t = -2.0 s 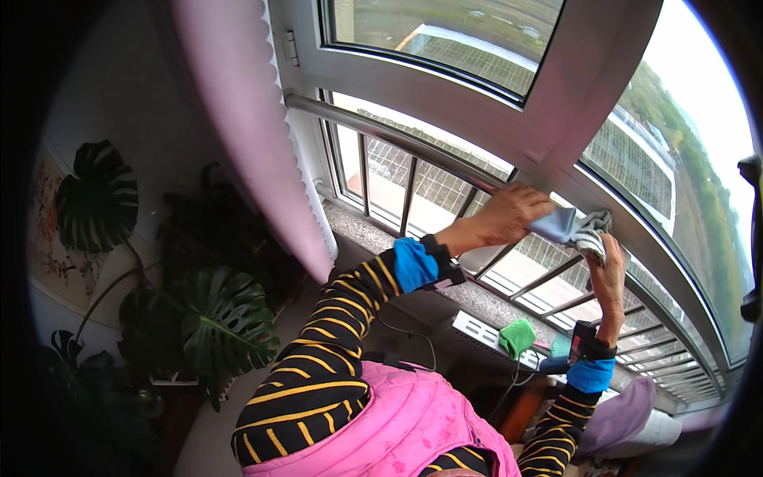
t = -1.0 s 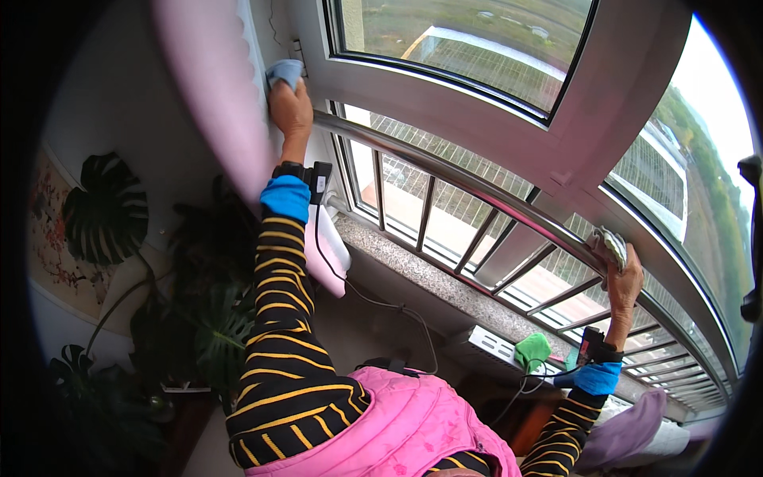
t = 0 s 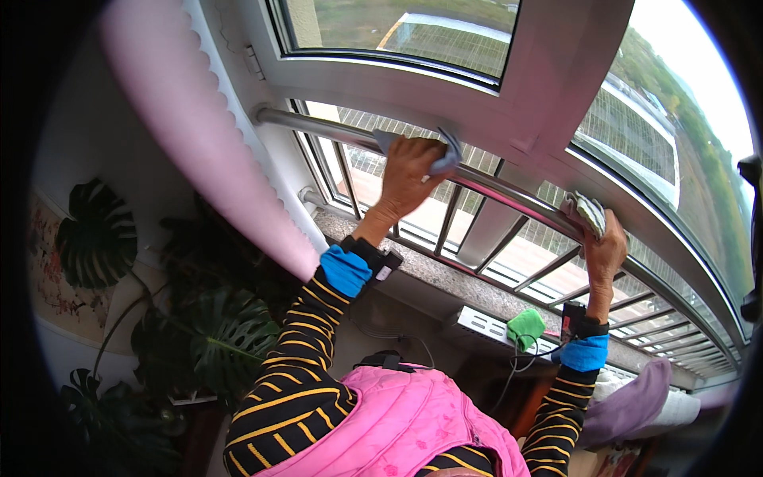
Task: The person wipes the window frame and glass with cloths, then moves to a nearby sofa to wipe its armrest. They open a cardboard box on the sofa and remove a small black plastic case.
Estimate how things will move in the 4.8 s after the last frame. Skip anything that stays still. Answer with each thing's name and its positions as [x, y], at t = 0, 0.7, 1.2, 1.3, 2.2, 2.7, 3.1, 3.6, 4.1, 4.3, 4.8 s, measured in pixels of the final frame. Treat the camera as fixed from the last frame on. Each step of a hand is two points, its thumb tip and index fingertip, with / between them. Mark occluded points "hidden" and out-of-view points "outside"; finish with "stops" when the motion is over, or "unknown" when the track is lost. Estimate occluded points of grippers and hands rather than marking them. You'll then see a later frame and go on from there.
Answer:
small light blue cloth: [439, 155] [557, 224] [547, 233] [538, 238] [565, 249] [565, 250] [576, 246] [618, 265] [641, 273] [635, 272] [545, 219]
pale grey towel: [585, 215] [590, 211] [620, 229] [634, 251] [599, 357] [597, 372] [593, 370] [592, 399] [586, 422] [590, 410] [601, 351]
left hand: [452, 172]/[445, 149] [551, 247]/[564, 204] [547, 220]/[552, 203] [546, 220]/[553, 204] [586, 228]/[582, 217] [578, 233]/[575, 219] [576, 249]/[580, 226] [615, 269]/[620, 252] [633, 278]/[642, 263] [627, 276]/[638, 260] [535, 228]/[555, 204]
right hand: [583, 222]/[600, 215] [588, 217]/[596, 214] [627, 243]/[627, 228] [644, 266]/[642, 245] [619, 360]/[616, 346] [613, 377]/[612, 365] [609, 375]/[610, 365] [607, 409]/[608, 398] [599, 432]/[600, 420] [603, 421]/[603, 408] [618, 355]/[615, 343]

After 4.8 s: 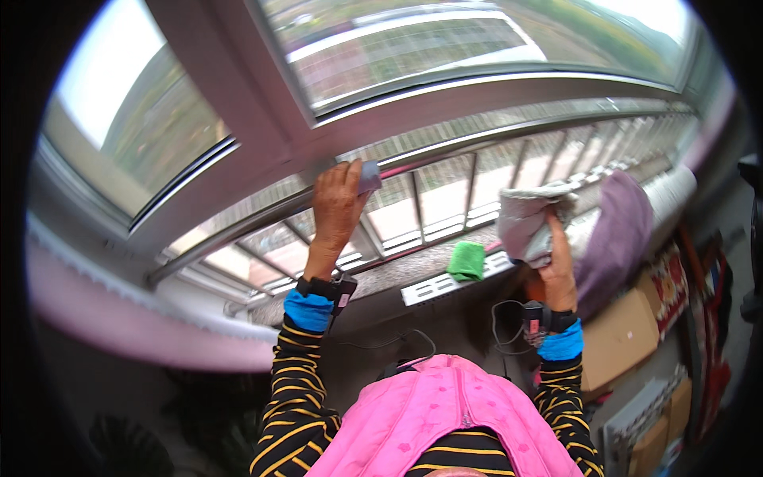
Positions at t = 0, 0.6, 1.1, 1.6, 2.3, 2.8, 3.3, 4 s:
small light blue cloth: [368, 176] [249, 223] [194, 259] [164, 273] [211, 244] [245, 224] [266, 214] [260, 226]
pale grey towel: [532, 222] [420, 139] [410, 132] [414, 133] [406, 138] [398, 141] stops
left hand: [370, 190]/[362, 159] [257, 230]/[239, 205] [195, 265]/[179, 243] [164, 278]/[158, 259] [209, 252]/[202, 230] [244, 236]/[241, 208] [272, 227]/[261, 194] [256, 228]/[250, 206]
right hand: [550, 211]/[539, 205] [423, 135]/[429, 118] [414, 140]/[419, 122] [414, 138]/[425, 122] [406, 145]/[415, 129] [399, 145]/[407, 133] stops

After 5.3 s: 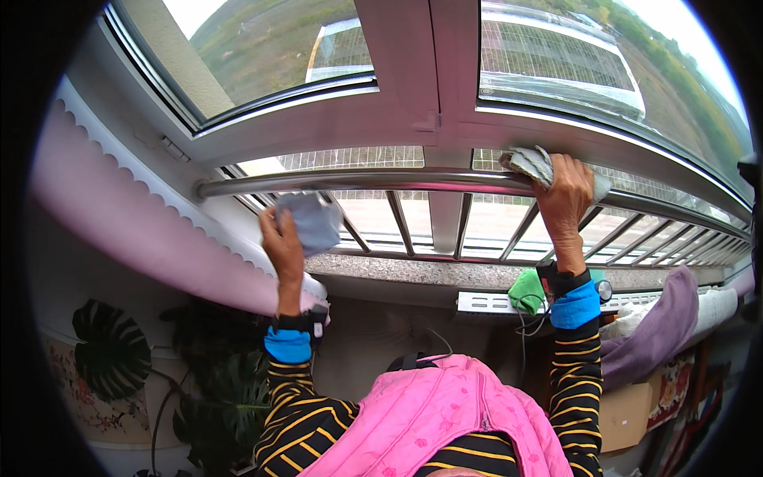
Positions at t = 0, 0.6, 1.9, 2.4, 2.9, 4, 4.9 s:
small light blue cloth: [308, 223] [375, 206] [411, 160] [393, 204] [387, 238] [385, 210] [370, 263]
left hand: [286, 211]/[279, 209] [364, 204]/[362, 192] [386, 174]/[405, 157] [386, 198]/[391, 191] [384, 240]/[383, 237] [377, 207]/[376, 202] [358, 265]/[364, 252]

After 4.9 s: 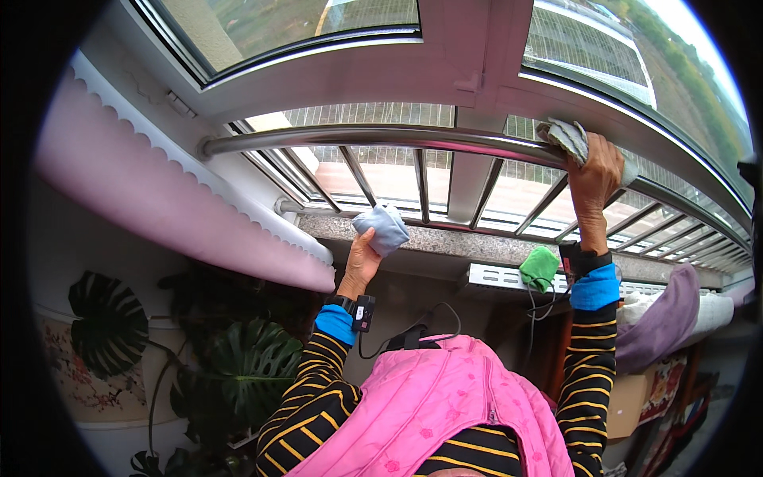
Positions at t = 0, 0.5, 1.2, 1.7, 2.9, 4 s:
small light blue cloth: [383, 228] [387, 238] [400, 189] [382, 213] [384, 115] [520, 118]
pale grey towel: [569, 141] [568, 140] [568, 140] [567, 140] [565, 141] [579, 160]
left hand: [371, 229]/[377, 216] [378, 233]/[378, 222] [399, 188]/[397, 183] [380, 205]/[381, 200] [398, 147]/[400, 126] [537, 161]/[547, 137]
right hand: [566, 145]/[584, 130] [567, 145]/[584, 129] [567, 144]/[583, 131] [565, 144]/[583, 131] [561, 141]/[582, 133] [559, 168]/[578, 143]

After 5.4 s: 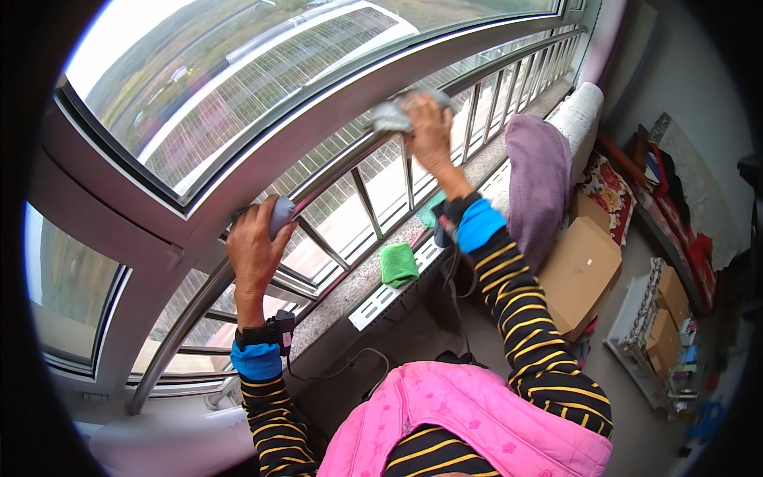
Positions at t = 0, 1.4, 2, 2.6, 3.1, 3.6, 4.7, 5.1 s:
small light blue cloth: [279, 215] [279, 218] [284, 231] stops
pale grey towel: [408, 111] [278, 153] [288, 199] [305, 193] stops
left hand: [292, 226]/[274, 197] [285, 219]/[256, 183] [280, 219]/[267, 186] [283, 218]/[274, 189] [285, 219]/[274, 190] [280, 220]/[272, 191] stops
right hand: [392, 136]/[390, 108] [273, 151]/[292, 158] [287, 216]/[276, 183] [599, 417]/outside [617, 431]/[485, 473] [582, 435]/[506, 465] [570, 435]/[503, 470] [569, 438]/[438, 468]

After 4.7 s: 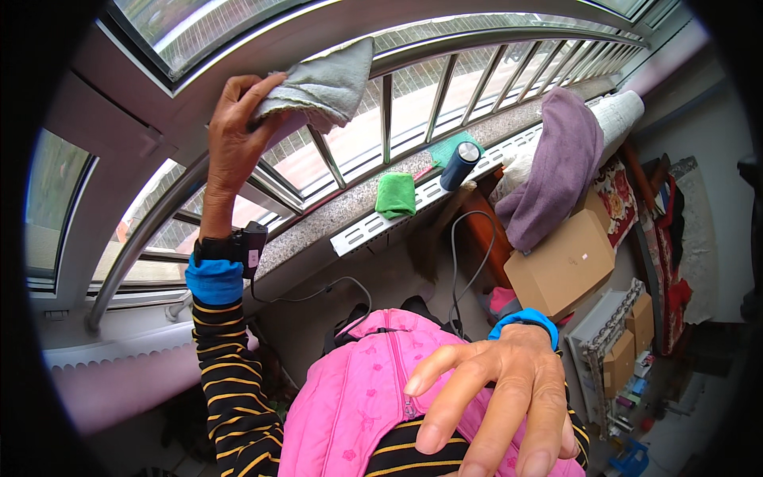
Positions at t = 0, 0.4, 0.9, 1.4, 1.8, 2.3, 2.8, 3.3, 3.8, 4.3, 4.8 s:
small light blue cloth: [286, 124] [284, 127] [287, 126] [292, 123] [290, 126] [285, 118] [294, 107] [298, 104] [302, 99] [283, 110] [209, 160]
pale grey towel: [322, 86] [321, 85] [323, 88] [327, 86] [322, 87] [327, 74] [499, 36] [374, 67] [423, 52] [412, 52] [411, 44]
left hand: [281, 111]/[285, 76] [283, 111]/[284, 77] [285, 111]/[285, 77] [293, 112]/[288, 76] [290, 113]/[284, 78] [281, 109]/[267, 73] [305, 125]/[286, 88] [309, 123]/[291, 85] [311, 121]/[296, 85] [293, 131]/[273, 94] [219, 186]/[189, 156]
right hand: [574, 447]/outside [566, 447]/[448, 476] [595, 449]/[499, 471] [609, 452]/outside [356, 134]/[343, 89] [324, 101]/[313, 61] [470, 41]/[477, 22] [357, 108]/[343, 68] [414, 35]/[413, 41] [407, 37]/[415, 36] [411, 27]/[418, 21]

